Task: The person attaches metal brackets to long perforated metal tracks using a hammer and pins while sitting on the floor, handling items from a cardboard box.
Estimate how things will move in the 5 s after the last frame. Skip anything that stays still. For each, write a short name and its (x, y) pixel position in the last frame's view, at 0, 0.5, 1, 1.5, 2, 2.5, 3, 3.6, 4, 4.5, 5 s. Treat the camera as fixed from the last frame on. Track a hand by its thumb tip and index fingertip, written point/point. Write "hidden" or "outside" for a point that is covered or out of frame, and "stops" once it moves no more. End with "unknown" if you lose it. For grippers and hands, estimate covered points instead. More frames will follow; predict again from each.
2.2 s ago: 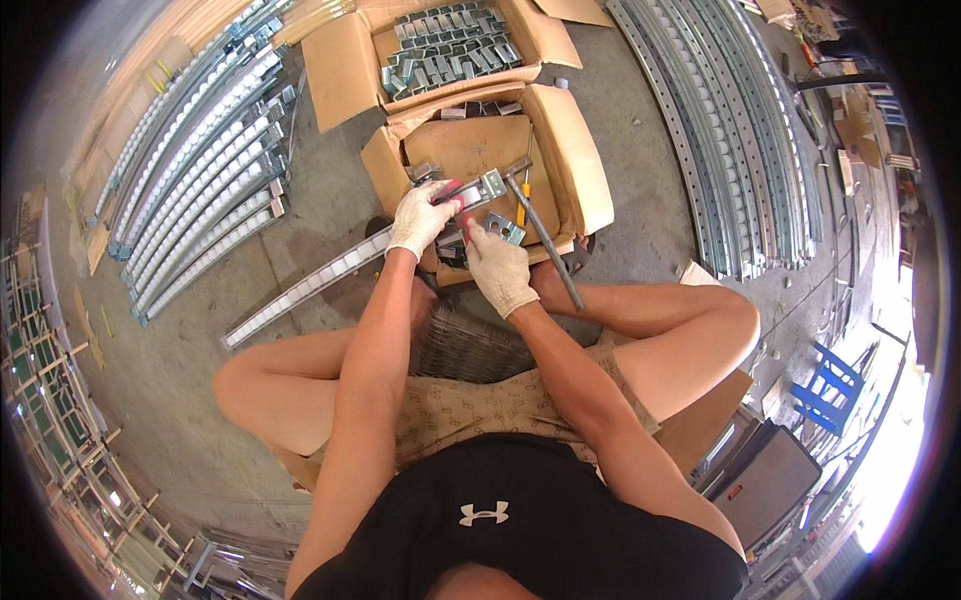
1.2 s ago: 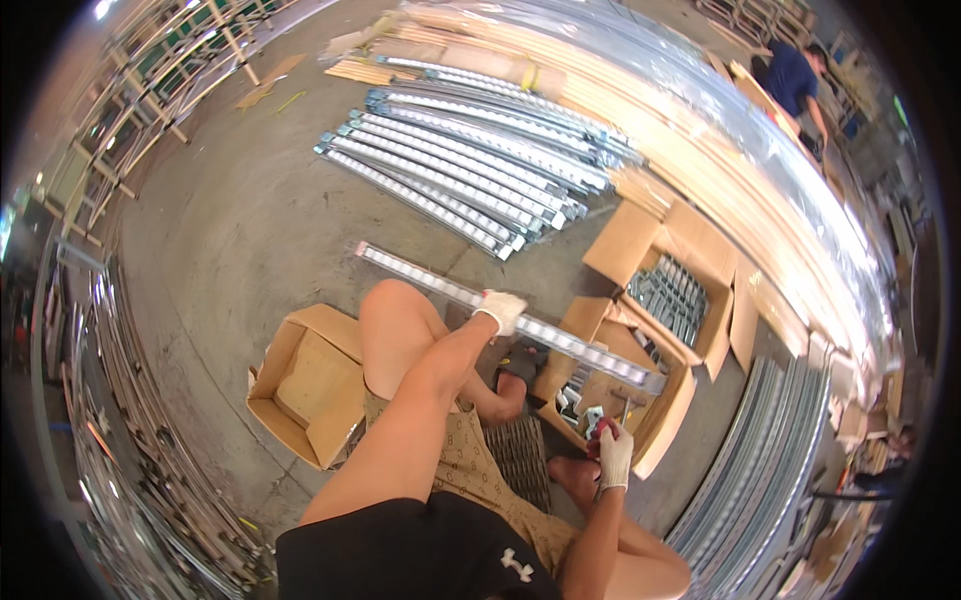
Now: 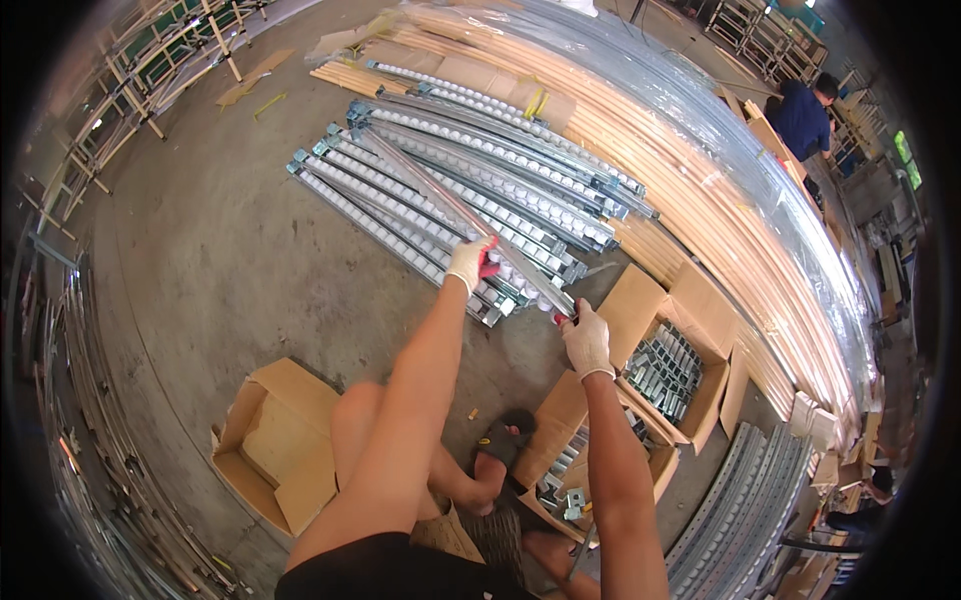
metal roller track with end brackets: (468, 225) (478, 192) hidden hidden hidden hidden hidden hidden hidden hidden hidden
metal track with white rollers: hidden hidden hidden (721, 547) (712, 551) (708, 569) (638, 492) (457, 387) (486, 427) stops
left hand: (494, 234)/(493, 240) (542, 229)/(540, 230) (505, 347)/(503, 343) (501, 419)/(504, 406) (473, 426)/(473, 413) (510, 448)/(510, 438) (611, 402)/(615, 412) (441, 363)/(435, 366) (545, 438)/(544, 411) (561, 474)/(582, 455) (561, 476)/(578, 451)
right hand: (561, 317)/(577, 307) (587, 292)/(606, 272) (687, 548)/(687, 547) (679, 591)/(695, 593) (666, 592)/(682, 590) outside (672, 562)/(676, 561) (581, 492)/(589, 488) (604, 501)/(603, 498) (607, 502)/(607, 501) (595, 497)/(605, 496)

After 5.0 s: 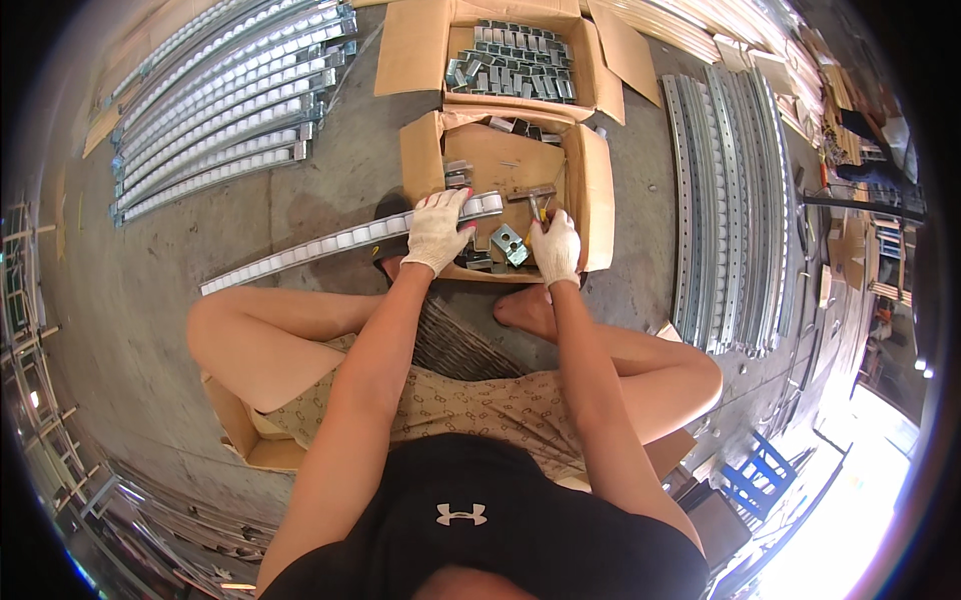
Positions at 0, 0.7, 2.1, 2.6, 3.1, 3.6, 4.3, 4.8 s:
yellow-handled screwdriver: (542, 222) (542, 210) (541, 212) (525, 197) (517, 251) (511, 257) (542, 189) (500, 213)
left hand: (473, 227)/(467, 191) (474, 225)/(466, 190) (485, 226)/(473, 199) (485, 226)/(470, 201) (485, 226)/(466, 204) (477, 222)/(462, 199) (465, 192)/(455, 177) (449, 181)/(436, 171)
right hand: (537, 223)/(549, 217) (527, 227)/(544, 216) (554, 215)/(561, 211) (534, 189)/(537, 186) (518, 291)/(534, 265) (516, 287)/(525, 279) (553, 199)/(556, 195) (500, 251)/(507, 225)

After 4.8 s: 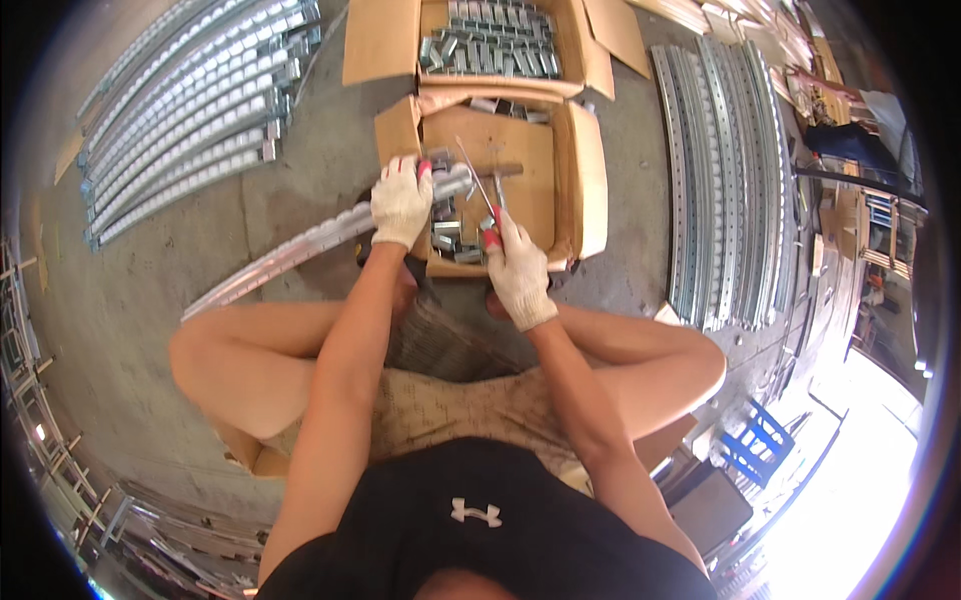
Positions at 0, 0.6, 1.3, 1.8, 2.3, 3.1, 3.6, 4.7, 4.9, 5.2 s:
metal track with white rollers: (324, 235) (327, 248) (335, 248) (342, 238) (346, 243) (327, 254) (337, 254) (343, 228) (327, 236) (334, 234)
yellow-handled screwdriver: (486, 199) (532, 191) (511, 207) (507, 249) (511, 237) (471, 174) (495, 172) hidden hidden hidden
left hand: (430, 168)/(415, 157) (467, 200)/(447, 177) (469, 207)/(450, 188) (463, 193)/(454, 174) (448, 190)/(444, 174) (454, 225)/(439, 187) (455, 225)/(439, 192) (432, 214)/(440, 173) (437, 220)/(434, 178) (469, 217)/(462, 178)
right hand: (489, 241)/(496, 212) (550, 197)/(557, 191) (519, 214)/(528, 215) (506, 272)/(514, 265) (510, 248)/(508, 256) (468, 196)/(497, 197) (481, 190)/(510, 197) (611, 404)/(607, 404) (651, 393)/(646, 395) (745, 330)/(751, 314)

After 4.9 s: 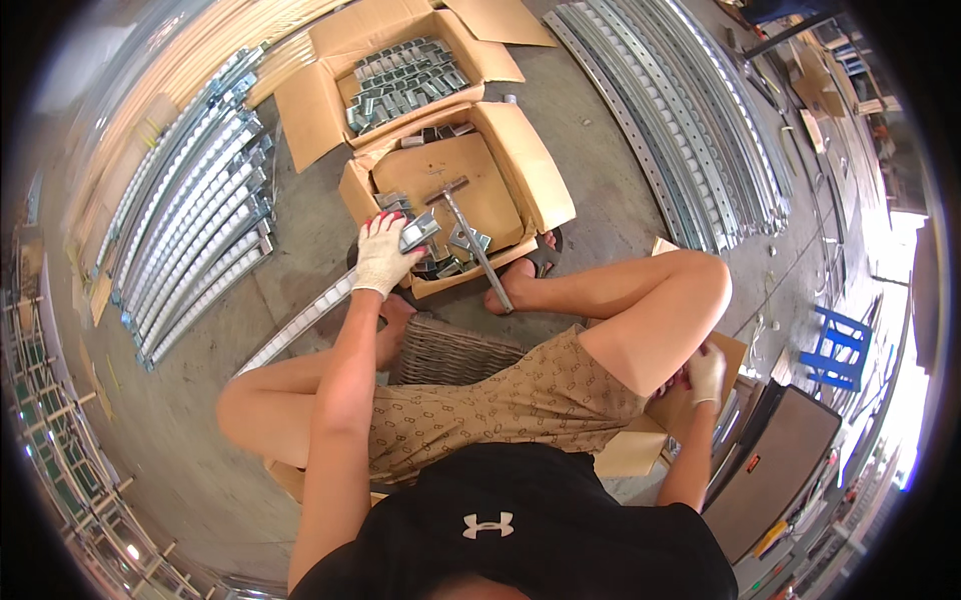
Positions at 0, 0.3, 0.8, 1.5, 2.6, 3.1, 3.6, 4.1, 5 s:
metal-handled hammer: (476, 247) (476, 247) (476, 247) (476, 247) (476, 247) (476, 247) (489, 211) (504, 250) (511, 249)
yellow-handled screwdriver: hidden hidden (483, 180) (502, 187) stops
galvanized metal bracket: (468, 240) (468, 240) (468, 240) (473, 204) (441, 230) (442, 227) (453, 213) (453, 220) (444, 218)
left hand: (420, 253)/(405, 219) (445, 239)/(427, 209) (440, 246)/(424, 214) (439, 243)/(422, 210) (441, 250)/(424, 219) (447, 248)/(429, 216) (461, 239)/(440, 205) (458, 242)/(439, 212) (413, 267)/(388, 227)
right hand: (693, 343)/(691, 348) (745, 230)/(747, 213) (475, 217)/(477, 210) (464, 217)/(479, 203) (448, 217)/(450, 216) (446, 218)/(448, 213) (494, 223)/(508, 217) (524, 263)/(520, 238) (519, 263)/(521, 246)

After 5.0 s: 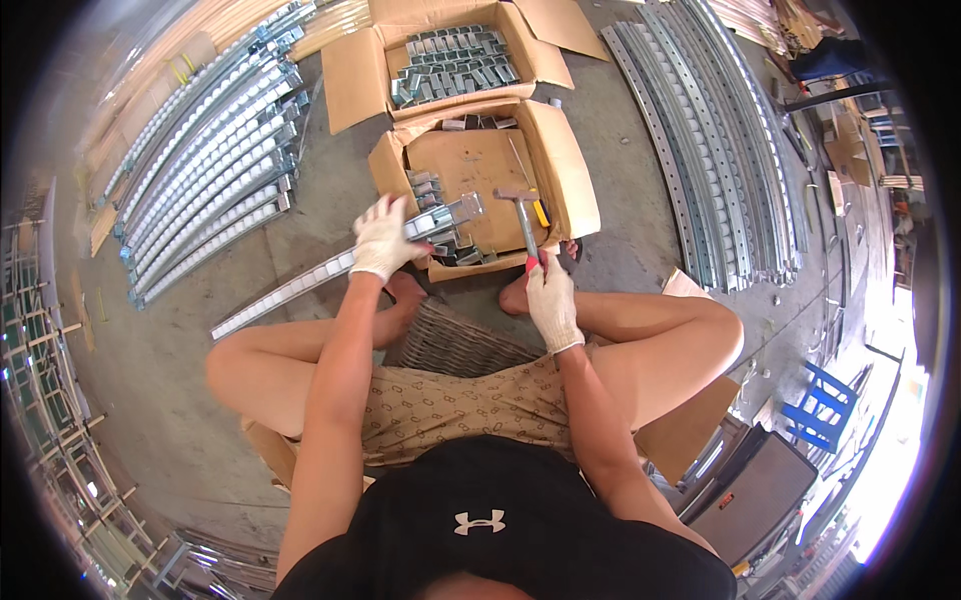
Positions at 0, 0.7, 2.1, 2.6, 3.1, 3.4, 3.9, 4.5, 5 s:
metal track with white rollers: (342, 262) (341, 265) (356, 248) (316, 226) (207, 215) (319, 242) (341, 244) (324, 248) (324, 248)
metal-handled hammer: (532, 249) (504, 267) (536, 243) (514, 277) (498, 225) (512, 199) (491, 193) (551, 207) (535, 213)
galvanized metal bracket: (466, 207) (462, 203) (487, 184) (428, 126) hidden (138, 305) (224, 305) (208, 316) (208, 316)
left hand: (425, 251)/(406, 207) (385, 258)/(382, 232) (402, 243)/(400, 220) (368, 188)/(361, 169) unknown
right hand: (535, 264)/(538, 247) (516, 257)/(514, 245) (521, 253)/(528, 254) (507, 275)/(513, 287) (491, 215)/(484, 215) (500, 182)/(496, 179) (483, 174)/(483, 184) (538, 180)/(528, 195) (521, 190)/(513, 204)

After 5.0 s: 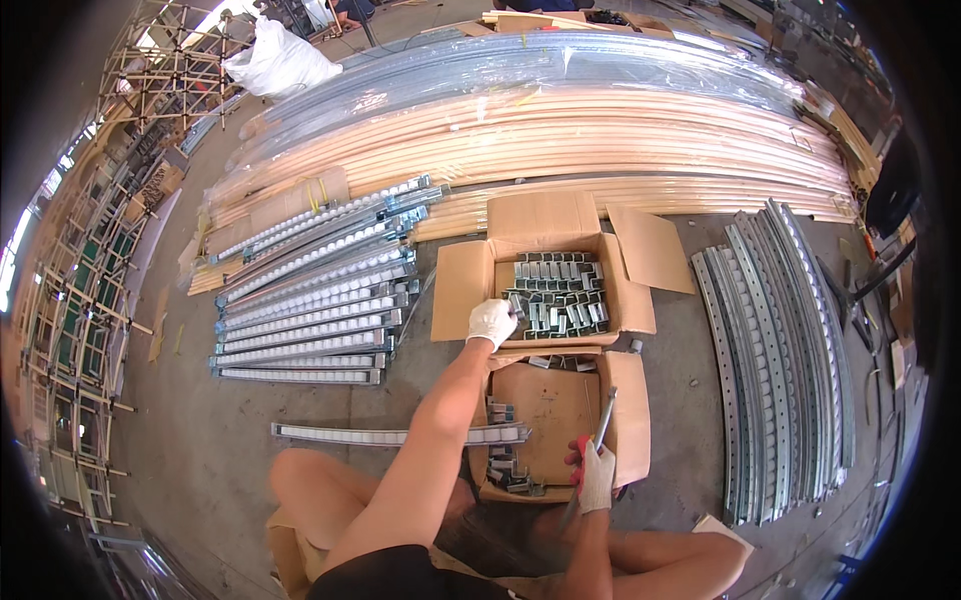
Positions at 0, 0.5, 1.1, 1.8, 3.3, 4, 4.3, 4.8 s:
metal track with white rollers: (398, 438) (398, 438) (401, 439) (414, 449) (423, 449) (415, 450) stops
metal-handled hammer: (595, 447) (565, 452) (539, 456) (567, 433) (556, 431) (553, 425) (596, 472) (574, 493)
galvanized metal bracket: (514, 306) (521, 386) (516, 444) (542, 453) (541, 445) (539, 441) (547, 440) (540, 444)
left hand: (511, 315)/(504, 315) (509, 393)/(514, 388) (520, 436)/(519, 432) (519, 463)/(522, 430) (540, 468)/(538, 433) (543, 462)/(538, 428) (542, 462)/(537, 431) (542, 461)/(534, 436)
right hand: (582, 436)/(572, 446) (553, 439)/(550, 431) (527, 470)/(549, 449) (549, 444)/(564, 449) (538, 449)/(556, 440) (542, 442)/(558, 430) (583, 490)/(596, 465) (571, 500)/(585, 478)

